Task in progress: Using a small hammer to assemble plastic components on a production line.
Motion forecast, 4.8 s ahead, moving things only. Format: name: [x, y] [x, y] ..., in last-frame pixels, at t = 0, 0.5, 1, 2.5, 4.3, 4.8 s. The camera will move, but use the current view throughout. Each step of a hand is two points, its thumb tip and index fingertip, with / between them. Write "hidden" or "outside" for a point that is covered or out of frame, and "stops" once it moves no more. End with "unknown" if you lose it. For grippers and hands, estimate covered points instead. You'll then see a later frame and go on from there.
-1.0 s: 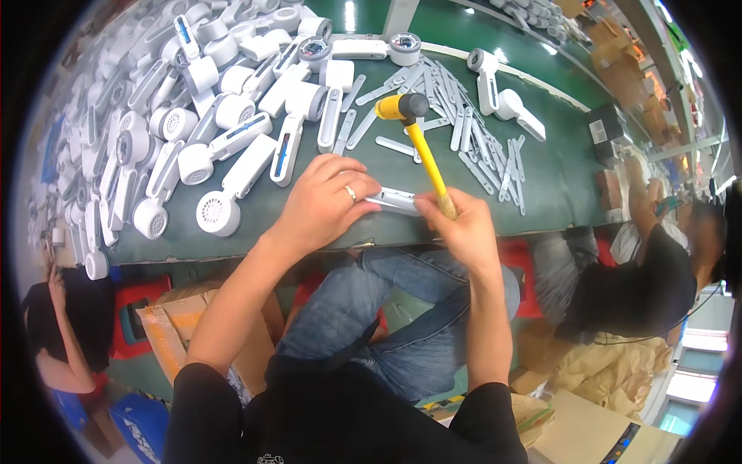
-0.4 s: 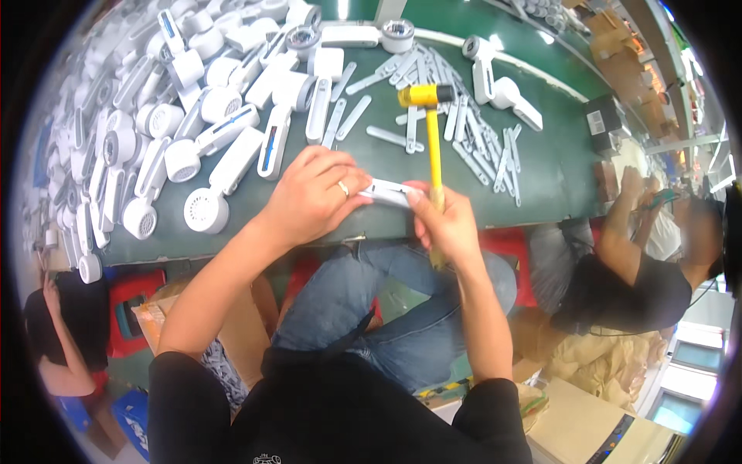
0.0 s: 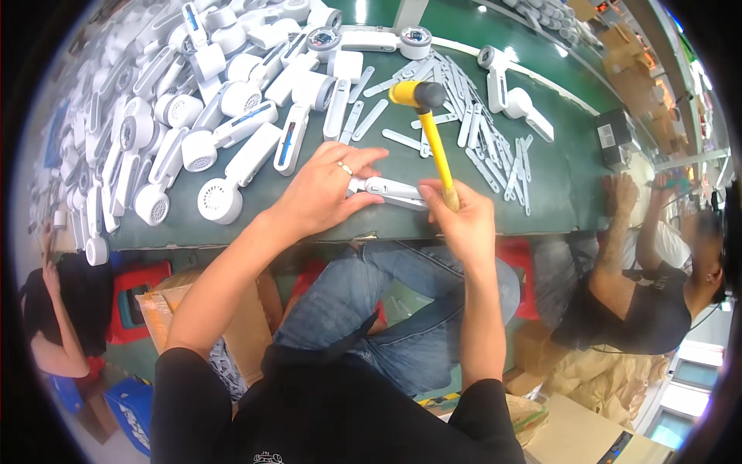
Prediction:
yellow-handled mallet: [434, 139] [487, 136] [434, 133] [451, 233] [414, 224] [461, 219]
white handheld fan: [380, 190] [380, 190] [385, 194] [407, 194] [427, 193] [425, 192]
grey plastic cover strip: [395, 188] [405, 184] [396, 190] [414, 190] [398, 192] [403, 190]
left hand: [374, 200]/[383, 164] [375, 200]/[383, 147] [374, 199]/[394, 191] [390, 200]/[406, 194] [387, 206]/[360, 127] [388, 210]/[392, 159]
right hand: [423, 192]/[426, 188] [432, 186]/[434, 187] [419, 195]/[426, 191] [455, 292]/[463, 257] [427, 298]/[435, 254] [453, 298]/[467, 260]

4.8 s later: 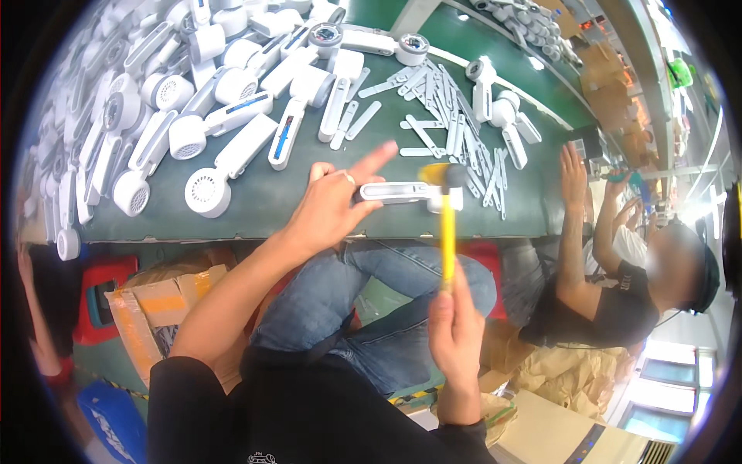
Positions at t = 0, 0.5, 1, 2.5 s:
yellow-handled mallet: [448, 220] [469, 224] [428, 228] [520, 131]
left hand: [376, 209]/[383, 159] [375, 207]/[387, 192] [375, 206]/[365, 135] [364, 213]/[380, 188]
right hand: [440, 294]/[452, 259] [444, 296]/[461, 261] [424, 301]/[437, 261] [508, 168]/[514, 159]

